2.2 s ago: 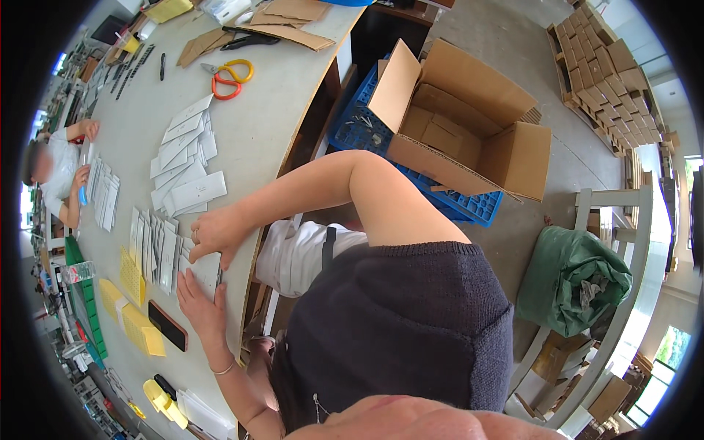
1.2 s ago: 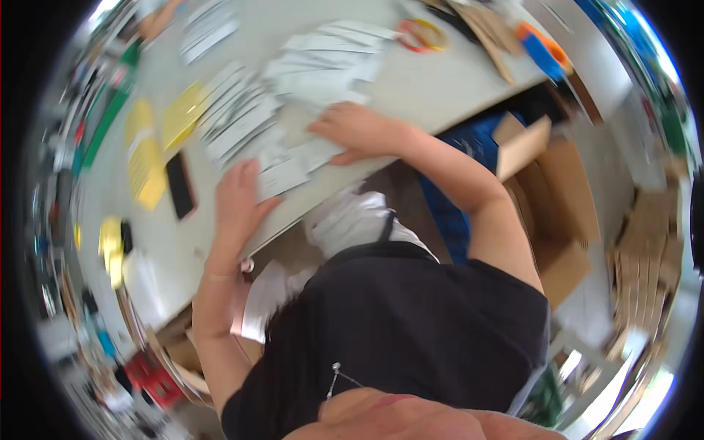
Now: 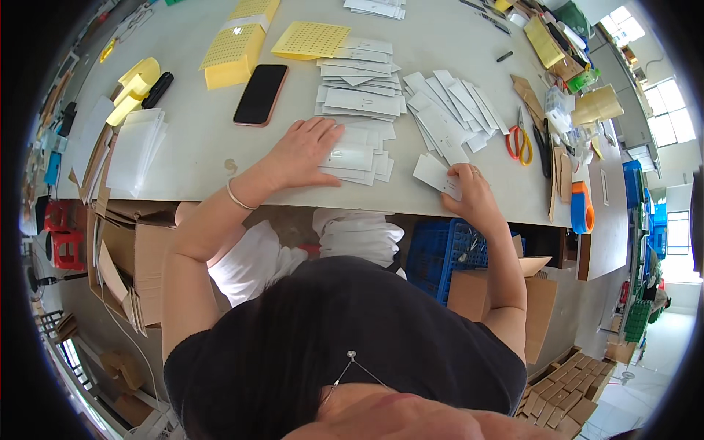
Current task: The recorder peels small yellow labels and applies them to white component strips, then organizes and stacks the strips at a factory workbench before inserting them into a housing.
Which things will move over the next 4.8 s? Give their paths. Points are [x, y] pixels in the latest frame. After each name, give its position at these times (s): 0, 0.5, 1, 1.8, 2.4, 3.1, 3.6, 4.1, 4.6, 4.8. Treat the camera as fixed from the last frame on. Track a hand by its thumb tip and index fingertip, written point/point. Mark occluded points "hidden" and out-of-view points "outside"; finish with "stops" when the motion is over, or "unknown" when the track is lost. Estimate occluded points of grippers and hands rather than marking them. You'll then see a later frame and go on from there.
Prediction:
stack of white strips with dark faces: [350, 156] [347, 157] [336, 167] [324, 177] [330, 182] [335, 184] [328, 186] stops
single white strip: [438, 176] [367, 127] [339, 137] [342, 140] [347, 146] [355, 151] [354, 157] [346, 159] hidden hidden
left hand: [335, 178]/[339, 129] [337, 179]/[345, 145] [324, 184]/[334, 170] [307, 200]/[317, 185] [314, 208]/[328, 172] [318, 201]/[325, 183] [303, 204]/[314, 191] [289, 207]/[302, 196] [294, 204]/[307, 193] [300, 197]/[304, 191]
right hand: [448, 195]/[454, 174] [380, 148]/[383, 122] [353, 156]/[344, 126] [358, 159]/[347, 131] [365, 163]/[353, 140] [370, 173]/[358, 147] [368, 183]/[354, 151] [365, 175]/[348, 147] [350, 176]/[337, 141] [341, 182]/[330, 150]

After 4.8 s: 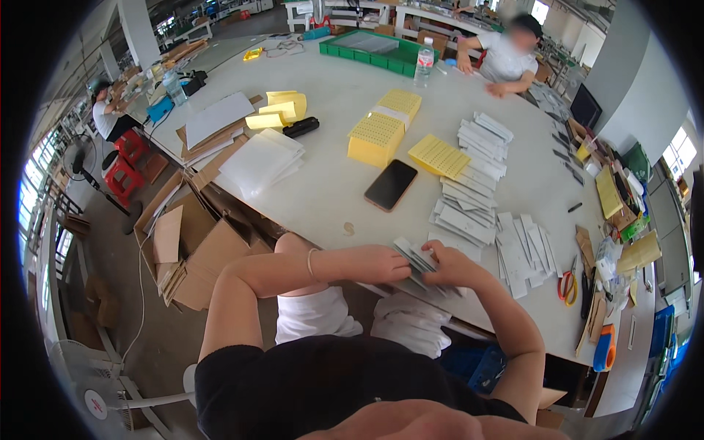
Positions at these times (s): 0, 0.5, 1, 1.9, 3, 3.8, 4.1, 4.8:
stack of white strips with dark faces: [414, 272] [415, 273] [418, 271] [422, 271] [422, 270] [435, 270] [435, 269] [443, 263]
small bunch of white strips: [464, 225] [464, 225] [464, 225] [453, 215] [456, 202] [438, 227] [437, 229] hidden
left hand: [391, 275]/[397, 272] [392, 269]/[417, 249] [401, 272]/[414, 248] [409, 276]/[417, 256] [409, 274]/[416, 255] [418, 275]/[423, 256] [417, 274]/[424, 255] [423, 272]/[442, 230]
right hand: [426, 276]/[425, 248] [424, 262]/[423, 252] [451, 259]/[449, 239] [463, 240]/[468, 209] [466, 217]/[469, 199] [448, 245]/[445, 227] [449, 247]/[448, 230] [474, 243]/[463, 236]

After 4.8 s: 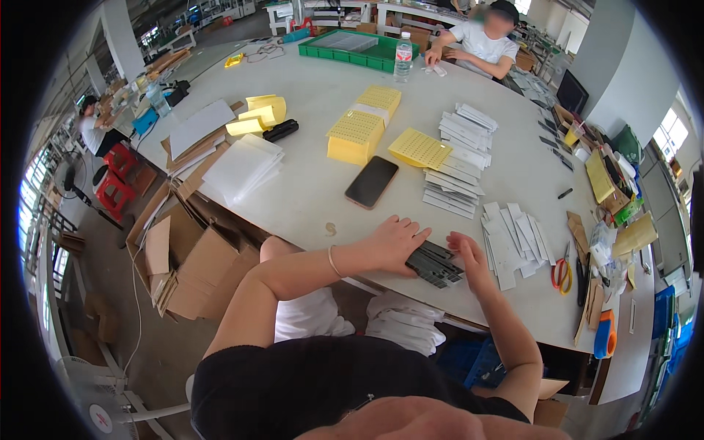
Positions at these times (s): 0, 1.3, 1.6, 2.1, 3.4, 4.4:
stack of white strips with dark faces: [431, 262] [408, 239] [413, 244] [401, 255] stops
left hand: [411, 272]/[429, 229] [377, 225]/[378, 204] [400, 257]/[396, 212] [388, 255]/[407, 242] [388, 263]/[404, 246] [384, 264]/[399, 245]
right hand: [462, 241]/[452, 234] [448, 233]/[444, 216] [448, 236]/[442, 220] [414, 254]/[422, 233] [411, 260]/[420, 227] [404, 267]/[414, 240]

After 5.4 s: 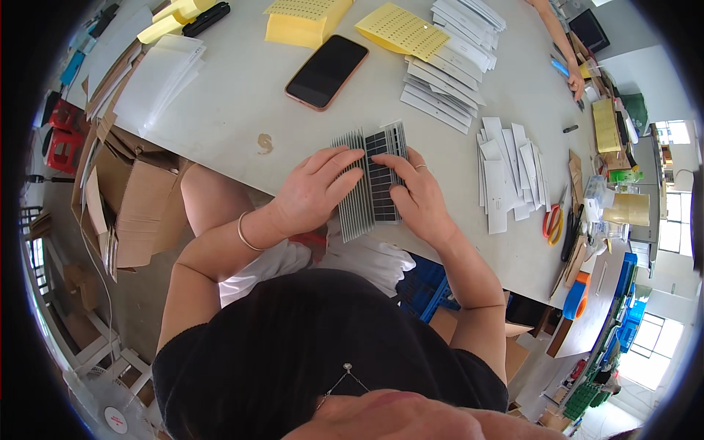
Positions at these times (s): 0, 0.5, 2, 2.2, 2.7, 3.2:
stack of white strips with dark faces: [366, 181] [367, 180] [371, 177] [371, 178] [375, 172] [387, 180]
left hand: [342, 190]/[356, 171] [340, 190]/[349, 175] [336, 190]/[347, 178] [326, 190]/[334, 182] [341, 159]/[377, 146] [358, 163]/[406, 154]
right hand: [384, 188]/[384, 155] [368, 200]/[381, 160] [363, 205]/[377, 154] [363, 205]/[378, 155] [362, 196]/[377, 147] [387, 232]/[422, 178]

